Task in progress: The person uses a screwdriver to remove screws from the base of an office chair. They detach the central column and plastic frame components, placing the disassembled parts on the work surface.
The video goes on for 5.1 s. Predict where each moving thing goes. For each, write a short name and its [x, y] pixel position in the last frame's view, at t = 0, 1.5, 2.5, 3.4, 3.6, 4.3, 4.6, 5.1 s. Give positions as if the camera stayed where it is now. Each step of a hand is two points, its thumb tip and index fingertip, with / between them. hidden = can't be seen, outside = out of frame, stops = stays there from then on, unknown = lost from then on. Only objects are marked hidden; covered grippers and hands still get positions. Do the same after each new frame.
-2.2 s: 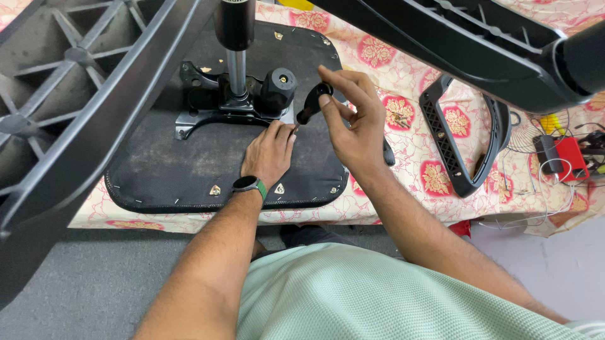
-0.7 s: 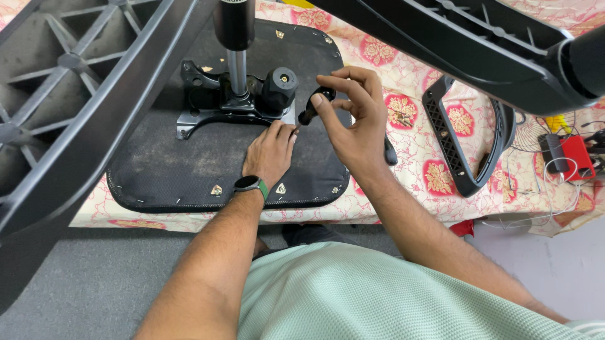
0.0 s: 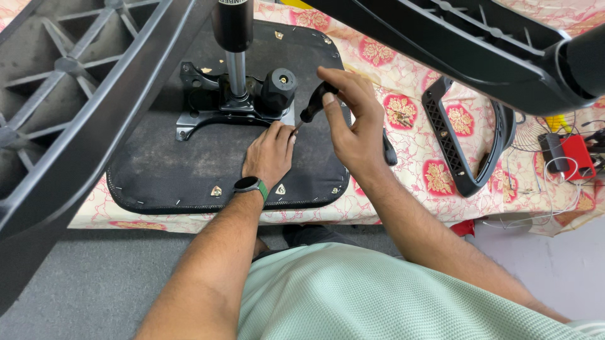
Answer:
right hand: [325, 94]/[319, 72] [328, 98]/[320, 70] [310, 104]/[310, 76] [310, 100]/[311, 83] [324, 99]/[319, 73] [316, 96]/[312, 76] [317, 97]/[316, 82] [312, 103]/[309, 82]

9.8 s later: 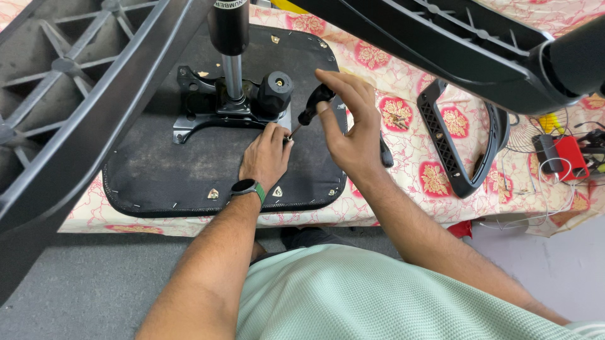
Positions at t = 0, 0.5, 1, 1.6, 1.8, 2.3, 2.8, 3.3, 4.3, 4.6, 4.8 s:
black-handled screwdriver: [308, 113] [305, 117] [307, 117] [308, 122] [315, 119] [325, 116] [347, 125] [362, 144] [340, 139] [399, 163] [420, 167]
metal screw: [286, 140] [288, 139] [290, 137] [296, 137] [295, 139] [292, 133] [294, 140] [291, 132] [316, 138] [380, 132] [415, 129]
left hand: [292, 143]/[285, 133] [291, 142]/[286, 136] [290, 141]/[287, 133] [293, 142]/[290, 134] [291, 141]/[288, 136] [290, 134]/[284, 130] [292, 132]/[281, 137] [293, 134]/[284, 130] [303, 147]/[298, 132] [309, 151]/[301, 134] [313, 154]/[305, 139]
right hand: [322, 106]/[317, 74] [312, 111]/[317, 80] [311, 111]/[313, 85] [312, 110]/[306, 91] [327, 104]/[317, 87] [327, 113]/[336, 77] [375, 104]/[375, 104] [408, 130]/[388, 137] [323, 146]/[323, 142] [381, 132]/[381, 136] [408, 137]/[409, 138]

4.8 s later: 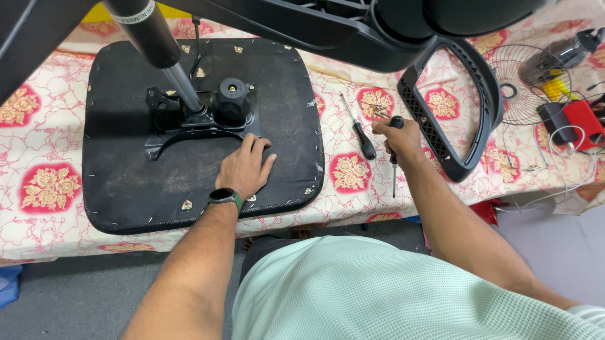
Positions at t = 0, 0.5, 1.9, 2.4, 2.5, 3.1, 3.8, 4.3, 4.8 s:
black-handled screwdriver: [394, 154] [407, 145] [350, 119] [313, 92] [307, 88] [314, 91] [337, 126] [300, 255] [341, 170]
black star-shaped chair base with casters: [255, 9] [255, 9] [255, 9] [255, 9] [255, 9] [255, 9] [322, 14] [185, 95] [33, 111]
left hand: [274, 157]/[266, 144] [275, 156]/[266, 145] [263, 170]/[260, 143] [266, 172]/[262, 145] [266, 168]/[261, 144] [240, 62]/[283, 43] [210, 48]/[299, 36] outside/[71, 178] outside/[69, 146]
right hand: [375, 126]/[378, 127] [387, 128]/[392, 130] [345, 90]/[357, 77] [302, 63]/[317, 47] [298, 60]/[316, 40] [323, 36]/[310, 38] [423, 57]/[386, 94] [319, 193]/[294, 192] [343, 97]/[329, 74]

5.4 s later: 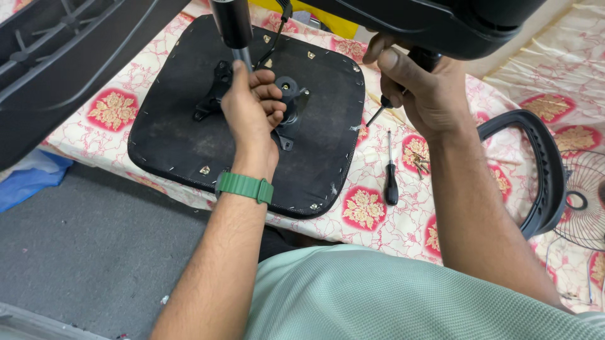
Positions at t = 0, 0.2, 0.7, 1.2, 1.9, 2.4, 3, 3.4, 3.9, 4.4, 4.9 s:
black-handled screwdriver: [389, 98] [377, 87] [340, 70] [326, 55] [327, 57] [328, 57] [327, 56] [323, 57] stops
left hand: [234, 61]/[271, 77] [270, 79]/[286, 93] [294, 63]/[291, 63] [308, 77]/[309, 75] [308, 61]/[313, 62] [267, 70]/[271, 57] [305, 71]/[302, 72] [308, 75]/[306, 75] [311, 78]/[309, 85] [309, 75]/[305, 77] [308, 75]/[306, 78]
right hand: [386, 54]/[384, 40] [370, 61]/[367, 33] [346, 56]/[358, 28] [326, 41]/[339, 21] [326, 47]/[337, 28] [333, 48]/[340, 22] [333, 47]/[340, 23] [326, 49]/[334, 25] [322, 47]/[332, 28] [319, 48]/[330, 28] [322, 48]/[338, 35]

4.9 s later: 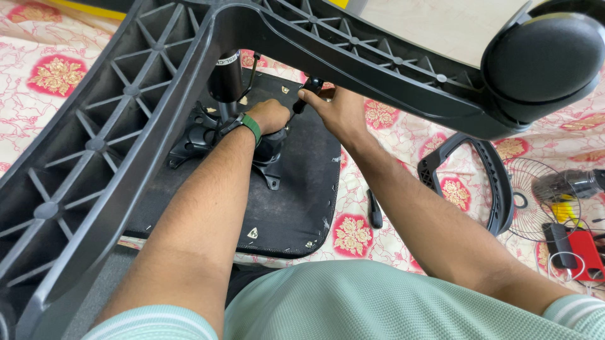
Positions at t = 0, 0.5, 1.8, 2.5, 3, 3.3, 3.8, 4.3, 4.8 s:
right hand: [301, 95]/[314, 81] [296, 93]/[306, 80] [293, 113]/[284, 95] [301, 93]/[312, 91] [295, 93]/[301, 88] [299, 95]/[303, 89] [291, 99]/[298, 82] [296, 92]/[301, 84] [293, 90]/[300, 80]

